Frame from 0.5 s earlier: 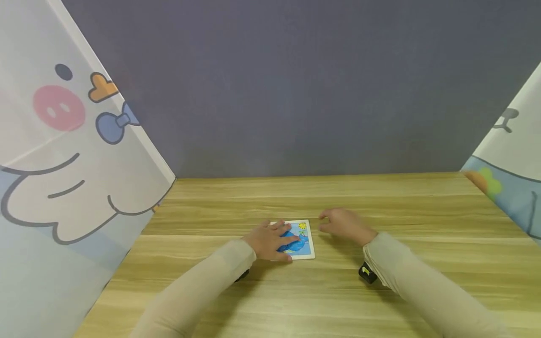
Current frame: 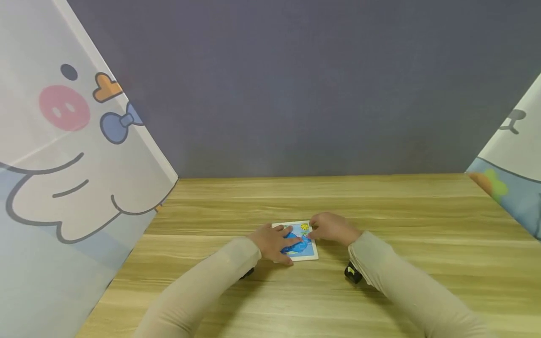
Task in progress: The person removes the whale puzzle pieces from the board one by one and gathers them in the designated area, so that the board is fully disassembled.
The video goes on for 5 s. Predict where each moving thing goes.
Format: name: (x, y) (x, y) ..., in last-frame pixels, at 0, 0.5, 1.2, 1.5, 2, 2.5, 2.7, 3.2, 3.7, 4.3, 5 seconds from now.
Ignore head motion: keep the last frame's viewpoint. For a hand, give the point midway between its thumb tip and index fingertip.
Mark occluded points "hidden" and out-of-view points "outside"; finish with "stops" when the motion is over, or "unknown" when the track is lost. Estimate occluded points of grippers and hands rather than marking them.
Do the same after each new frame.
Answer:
puzzle piece with yellow sun: (304, 228) (303, 229) (302, 231) (304, 234) (306, 234) (304, 234) (304, 235) (304, 235) (315, 231) (347, 225) (386, 228)
left hand: (299, 256) (297, 258) (297, 263) (298, 267) stops
right hand: (309, 237) (306, 237) (306, 239) (309, 240) (309, 240) (304, 240) (304, 243) (304, 237) (317, 228) (351, 223) (392, 226)

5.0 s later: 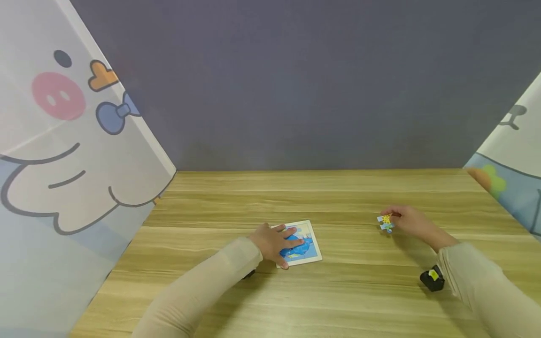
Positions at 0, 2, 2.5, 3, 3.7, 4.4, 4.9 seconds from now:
puzzle piece with yellow sun: (385, 223) (408, 230) stops
right hand: (391, 221) (406, 222) (362, 226) (330, 237) (313, 242) (312, 246) (312, 247)

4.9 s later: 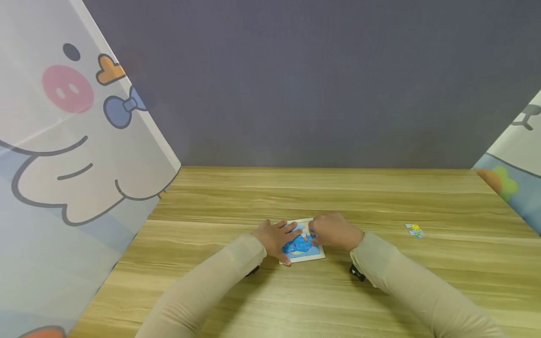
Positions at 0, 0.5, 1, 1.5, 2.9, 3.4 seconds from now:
puzzle piece with whale tail: (311, 239) (311, 239) (310, 240) (311, 240) (387, 246) (410, 251)
right hand: (315, 245) (315, 242) (315, 240) (317, 240) (395, 244) (419, 249)

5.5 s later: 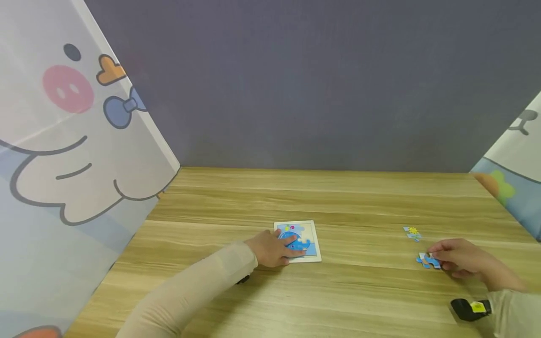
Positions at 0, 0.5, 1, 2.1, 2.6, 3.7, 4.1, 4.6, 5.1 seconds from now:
left hand: (299, 264) (298, 264) (298, 265) (292, 248) (295, 249) (294, 255) (293, 255) unknown

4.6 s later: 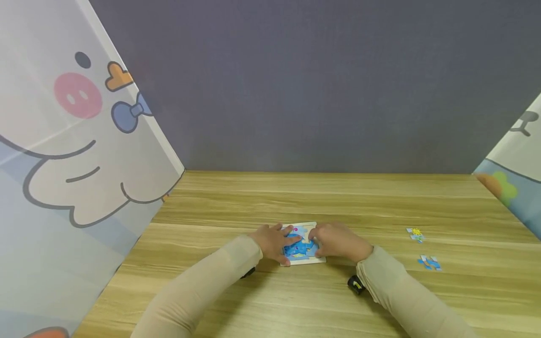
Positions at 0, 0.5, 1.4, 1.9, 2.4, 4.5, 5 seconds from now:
light blue corner puzzle piece: (314, 252) (314, 253) (317, 253) (331, 252) (353, 255) hidden (445, 289)
right hand: (315, 254) (313, 249) (318, 247) (332, 247) (355, 251) unknown

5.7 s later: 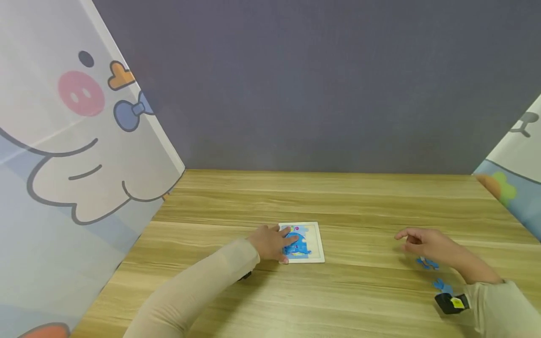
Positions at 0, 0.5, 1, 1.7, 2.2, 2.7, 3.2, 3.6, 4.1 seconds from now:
right hand: (405, 247) (383, 243) (363, 240) (336, 234) (318, 231) (312, 233) stops

